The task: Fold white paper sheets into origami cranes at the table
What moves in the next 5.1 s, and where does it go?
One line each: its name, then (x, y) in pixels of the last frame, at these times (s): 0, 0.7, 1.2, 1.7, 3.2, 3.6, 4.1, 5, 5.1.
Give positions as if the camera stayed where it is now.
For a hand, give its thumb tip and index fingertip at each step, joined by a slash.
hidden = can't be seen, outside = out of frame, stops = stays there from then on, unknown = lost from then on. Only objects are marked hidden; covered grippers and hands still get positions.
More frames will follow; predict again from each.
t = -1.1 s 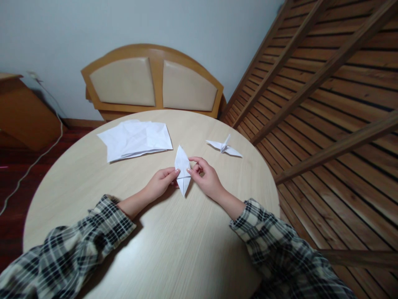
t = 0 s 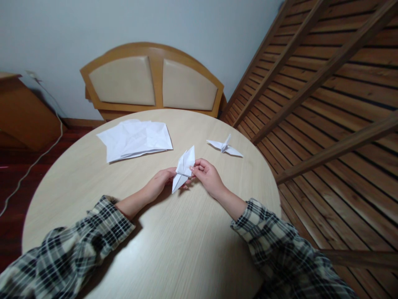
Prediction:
white folded paper crane: (184, 170) (185, 167) (185, 167) (183, 168) (188, 163) (189, 163) (188, 165) stops
left hand: (180, 175)/(189, 174) (182, 174)/(187, 177) (182, 174)/(187, 177) (182, 174)/(187, 175) (183, 174)/(179, 163) (183, 174)/(179, 164) (182, 178)/(179, 165) (182, 178)/(181, 170) (182, 178)/(181, 170)
right hand: (188, 168)/(191, 168) (188, 166)/(192, 169) (188, 166)/(193, 169) (189, 168)/(197, 167) (193, 164)/(194, 176) (193, 165)/(194, 176) (192, 167)/(192, 176) (186, 171)/(185, 171) (185, 172)/(185, 170)

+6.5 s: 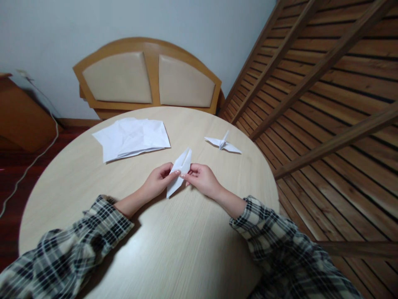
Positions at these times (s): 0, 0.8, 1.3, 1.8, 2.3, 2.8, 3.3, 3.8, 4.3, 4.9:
white folded paper crane: (179, 172) (178, 170) (180, 170) (180, 170) (183, 165) (171, 160) (176, 165) (178, 167) (179, 168) (181, 173)
left hand: (182, 173)/(175, 178) (178, 170)/(175, 175) (178, 168)/(173, 177) (177, 169)/(170, 179) (179, 172)/(174, 170) (179, 172)/(177, 170) (178, 167)/(176, 174) (180, 170)/(178, 175) (180, 172)/(181, 175) (183, 176)/(182, 181)
right hand: (179, 176)/(181, 175) (180, 169)/(183, 179) (182, 169)/(188, 178) (182, 170)/(189, 178) (186, 165)/(191, 173) (181, 170)/(177, 173) (187, 164)/(186, 167) (182, 169)/(189, 169) (185, 170)/(187, 159) (185, 170)/(187, 162)

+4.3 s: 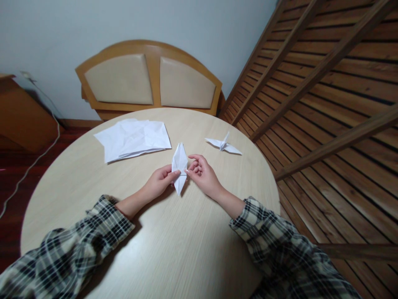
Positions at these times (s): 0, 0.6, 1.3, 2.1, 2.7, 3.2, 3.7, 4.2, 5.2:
right hand: (186, 171)/(188, 160) (186, 171)/(187, 163) (188, 170)/(189, 171) (185, 177)/(176, 174) (188, 173)/(178, 174) (187, 176)/(176, 175) (186, 178)/(175, 178) (190, 171)/(181, 168) (184, 169)/(190, 178)

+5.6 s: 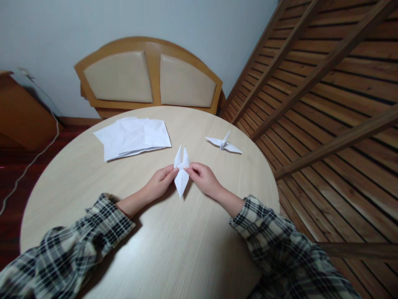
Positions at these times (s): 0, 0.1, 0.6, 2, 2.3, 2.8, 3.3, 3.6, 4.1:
white folded paper crane: (182, 172) (182, 172) (182, 169) (183, 173) (184, 174) (189, 178) (189, 187) (189, 189) (190, 190)
left hand: (179, 170)/(179, 177) (179, 169)/(180, 177) (185, 176)/(183, 175) (181, 172)/(181, 178) (183, 174)/(182, 180) (188, 182)/(186, 186) (176, 167)/(178, 161) (179, 172)/(180, 167) (179, 173)/(179, 170)
right hand: (184, 168)/(191, 178) (184, 169)/(191, 178) (185, 168)/(191, 177) (183, 170)/(183, 175) (183, 170)/(185, 173) (187, 163)/(187, 169) (181, 170)/(181, 174) (179, 174)/(180, 178) (180, 174)/(181, 177)

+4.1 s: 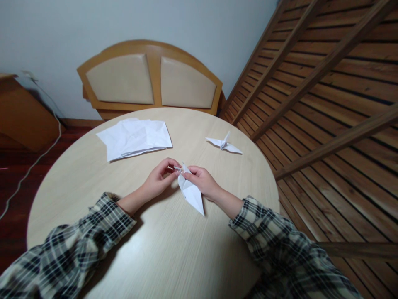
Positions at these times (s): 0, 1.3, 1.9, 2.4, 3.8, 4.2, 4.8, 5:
left hand: (180, 172)/(179, 170) (176, 173)/(179, 174) (178, 175)/(177, 177) (182, 176)/(178, 176) (183, 175)/(182, 180) (183, 174)/(181, 180) (180, 168)/(180, 169) (181, 170)/(181, 173)
right hand: (180, 174)/(181, 177) (183, 170)/(181, 174) (182, 170)/(182, 173) (184, 167)/(186, 172) (182, 169)/(187, 175) (183, 168)/(187, 174) (183, 170)/(183, 175) (180, 174)/(180, 180)

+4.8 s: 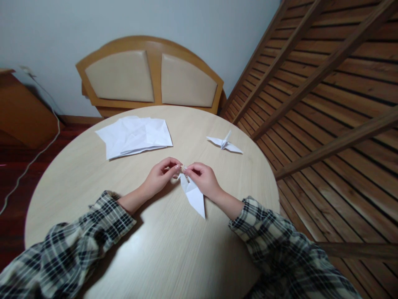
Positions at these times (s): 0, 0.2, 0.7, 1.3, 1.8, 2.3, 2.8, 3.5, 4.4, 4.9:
white folded paper crane: (193, 192) (193, 195) (193, 196) (191, 195) (188, 193) (184, 197) (186, 179) (179, 168) (181, 176) (182, 182)
left hand: (181, 167)/(181, 168) (182, 170)/(182, 172) (182, 171)/(180, 175) (181, 169)/(178, 174) (178, 164)/(177, 173) (179, 168)/(176, 176) (172, 159)/(171, 168) (177, 165)/(178, 171) (178, 175)/(174, 181) (180, 172)/(173, 182)
right hand: (184, 170)/(184, 175) (180, 173)/(181, 179) (179, 175)/(181, 181) (178, 175)/(180, 181) (181, 174)/(179, 179) (178, 178)/(178, 183) (186, 166)/(186, 171) (186, 169)/(184, 166) (185, 168)/(185, 170) (183, 169)/(190, 180)

